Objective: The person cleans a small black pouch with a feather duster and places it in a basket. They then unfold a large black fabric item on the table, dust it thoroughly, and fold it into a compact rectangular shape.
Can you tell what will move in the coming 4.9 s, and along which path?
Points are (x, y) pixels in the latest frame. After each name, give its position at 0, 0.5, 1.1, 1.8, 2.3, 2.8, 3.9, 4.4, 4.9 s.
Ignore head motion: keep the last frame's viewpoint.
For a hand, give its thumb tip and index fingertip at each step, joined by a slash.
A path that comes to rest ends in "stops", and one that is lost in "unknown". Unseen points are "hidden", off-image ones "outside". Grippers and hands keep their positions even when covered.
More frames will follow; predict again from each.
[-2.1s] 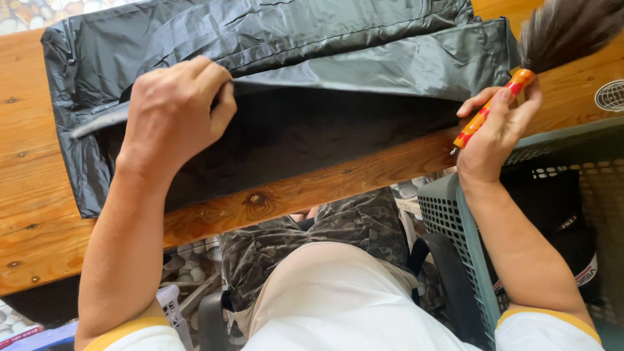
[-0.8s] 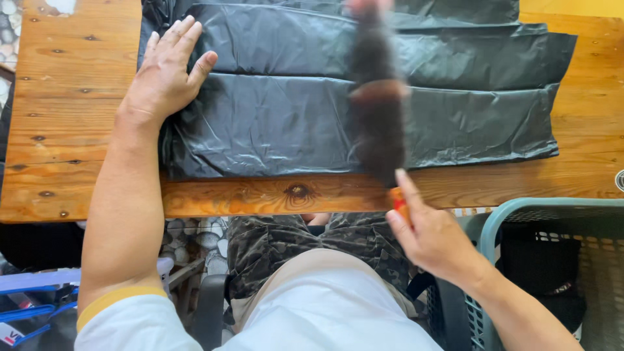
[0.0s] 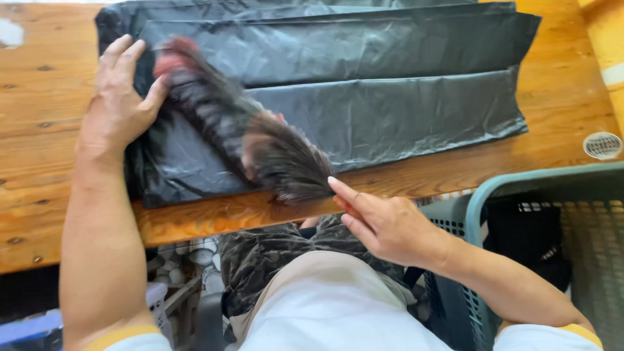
large black fabric cover: (312, 86) (312, 86) (312, 86) (312, 86) (326, 93) (340, 116) (320, 82) (308, 83) (311, 80)
feather duster with orange handle: (268, 148) (351, 110) (550, 51) (540, 42) (540, 42) (540, 42) (540, 42) (540, 42) (533, 40)
left hand: (165, 76)/(137, 42) (169, 85)/(140, 50) (168, 84)/(139, 49) (235, 133)/(220, 104) (199, 198)/(210, 159) (176, 177)/(185, 145) (258, 81)/(242, 44) (145, 76)/(123, 49) (106, 61)/(90, 41)
right hand: (348, 217)/(336, 176) (408, 199)/(408, 159) (543, 103)/(559, 91) (459, 157)/(442, 113) (461, 135)/(437, 115) (517, 104)/(508, 95) (386, 55)/(391, 30) (441, 46)/(445, 26) (532, 84)/(536, 103)

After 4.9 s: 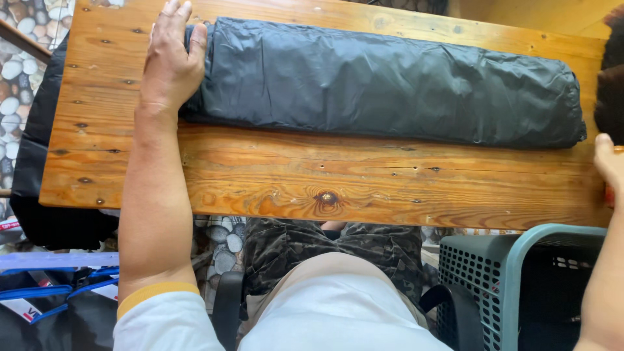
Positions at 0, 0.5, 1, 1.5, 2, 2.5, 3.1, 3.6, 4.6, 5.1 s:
large black fabric cover: (375, 84) (375, 84) (375, 84) (375, 84) (375, 84) (375, 84) (375, 84) (375, 84) (399, 90) (388, 112)
feather duster with orange handle: (613, 88) (464, 91) (281, 124) outside outside stops
left hand: (201, 27)/(190, 6) (215, 27)/(203, 10) (212, 18)/outside (251, 62)/(224, 18) (354, 70)/(343, 27) (305, 72)/(293, 34) (249, 54)/(238, 21) (249, 57)/(238, 24) (277, 59)/(268, 13) (286, 95)/(257, 58)
right hand: (601, 134)/(599, 154) (442, 167)/(452, 169) (338, 199)/(328, 155) (596, 157)/(622, 137) (474, 89)/(500, 53) (508, 73)/(522, 54) (524, 77)/(537, 56) (322, 79)/(325, 40) (528, 79)/(534, 41) (523, 101)/(530, 78)

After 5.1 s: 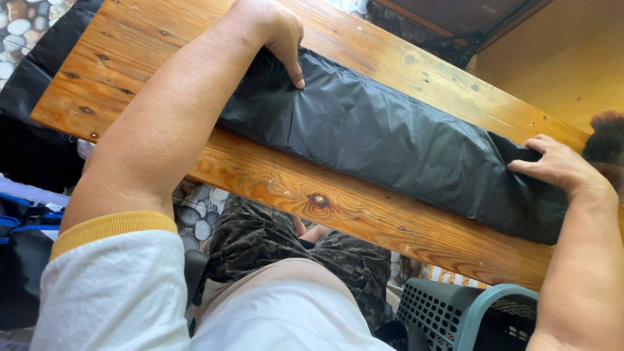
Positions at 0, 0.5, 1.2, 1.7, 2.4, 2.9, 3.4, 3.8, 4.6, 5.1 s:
large black fabric cover: (390, 138) (384, 148) (416, 96) (405, 115) (389, 107) (389, 107) (389, 107) (394, 104) (420, 108) (399, 116)
feather duster with orange handle: (607, 166) (607, 166) (607, 166) (607, 166) (410, 129) (358, 129) (601, 175) (599, 184) stops
left hand: (303, 89)/(285, 48) (293, 97)/(276, 64) (298, 51)/(302, 27) (270, 100)/(270, 70) (257, 104)/(245, 64) (249, 101)/(237, 65) (250, 111)/(251, 54) (268, 108)/(296, 80) (267, 50)/(269, 49) (316, 46)/(318, 13)
right hand: (511, 165)/(521, 147) (513, 168)/(515, 170) (591, 151)/(601, 151) (565, 201)/(597, 192) (415, 207)/(417, 173) (397, 205)/(399, 164) (587, 219)/(605, 203) (429, 180)/(452, 133) (536, 179)/(523, 162) (539, 132)/(537, 125)

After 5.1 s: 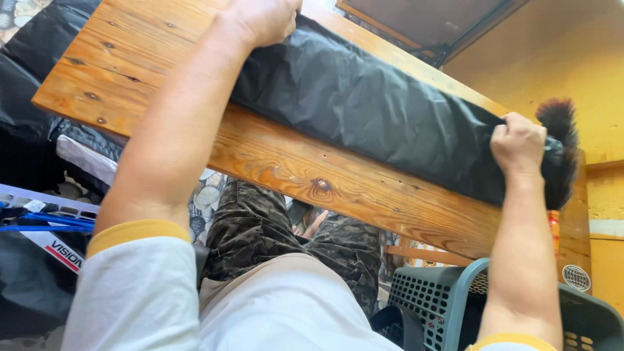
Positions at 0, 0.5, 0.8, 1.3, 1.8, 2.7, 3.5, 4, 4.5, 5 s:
large black fabric cover: (385, 115) (372, 113) (374, 108) (374, 108) (374, 108) (374, 108) (374, 108) (380, 101) (384, 106) (386, 108)
left hand: (318, 44)/(320, 14) (348, 94)/(346, 63) (307, 68)/(303, 36) (293, 51)/(290, 25) (287, 46)/(285, 20) (310, 58)/(303, 29) (267, 40)/(261, 8) (213, 50)/(193, 57) (252, 62)/(226, 46) (267, 72)/(241, 44)
right hand: (504, 127)/(502, 122) (387, 122)/(395, 97) (477, 143)/(488, 131) (483, 146)/(495, 134) (489, 148)/(496, 134) (402, 102)/(412, 83) (284, 55)/(295, 33) (280, 55)/(294, 32) (283, 58)/(294, 33) (278, 59)/(289, 32)

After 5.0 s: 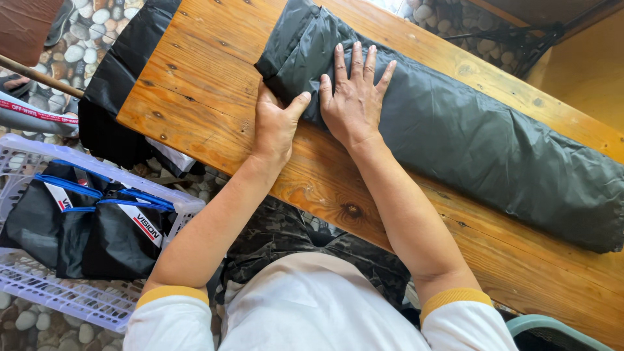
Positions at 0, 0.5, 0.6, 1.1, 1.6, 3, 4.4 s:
large black fabric cover: (444, 127) (456, 136) (457, 135) (469, 141) (467, 136) (468, 134) (460, 133)
left hand: (309, 93)/(285, 65) (313, 109)/(294, 60) (311, 112)/(302, 62) (312, 110)/(337, 79) (342, 139)/(356, 103) (345, 149)/(357, 111) (333, 97)/(315, 68)
right hand: (322, 78)/(338, 46) (329, 80)/(339, 49) (327, 79)/(338, 48) (386, 35)/(377, 40) (366, 67)/(390, 40) (339, 81)/(348, 53) (356, 70)/(366, 42)

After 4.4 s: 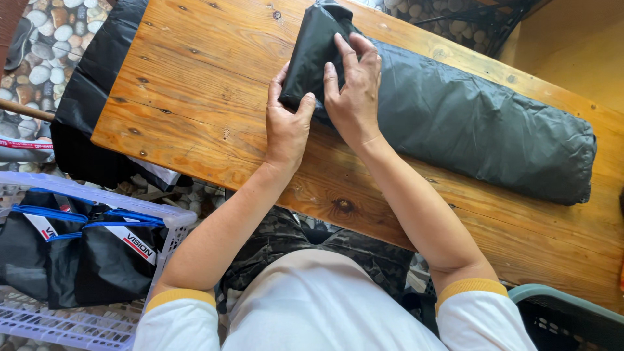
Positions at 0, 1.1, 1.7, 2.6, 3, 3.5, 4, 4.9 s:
large black fabric cover: (441, 117) (465, 122) (466, 117) (458, 117) (461, 118) (462, 118) stops
left hand: (312, 94)/(291, 66) (338, 127)/(330, 78) (339, 124)/(337, 80) (334, 111)/(351, 87) (332, 111)/(351, 89) (339, 115)/(359, 69) (399, 83)/(399, 50) (396, 77)/(401, 41)
right hand: (331, 64)/(339, 36) (368, 44)/(363, 49) (381, 47)/(392, 39) (373, 72)/(386, 47) (372, 75)/(386, 49) (371, 75)/(388, 49) (414, 69)/(437, 40) (387, 107)/(400, 82)

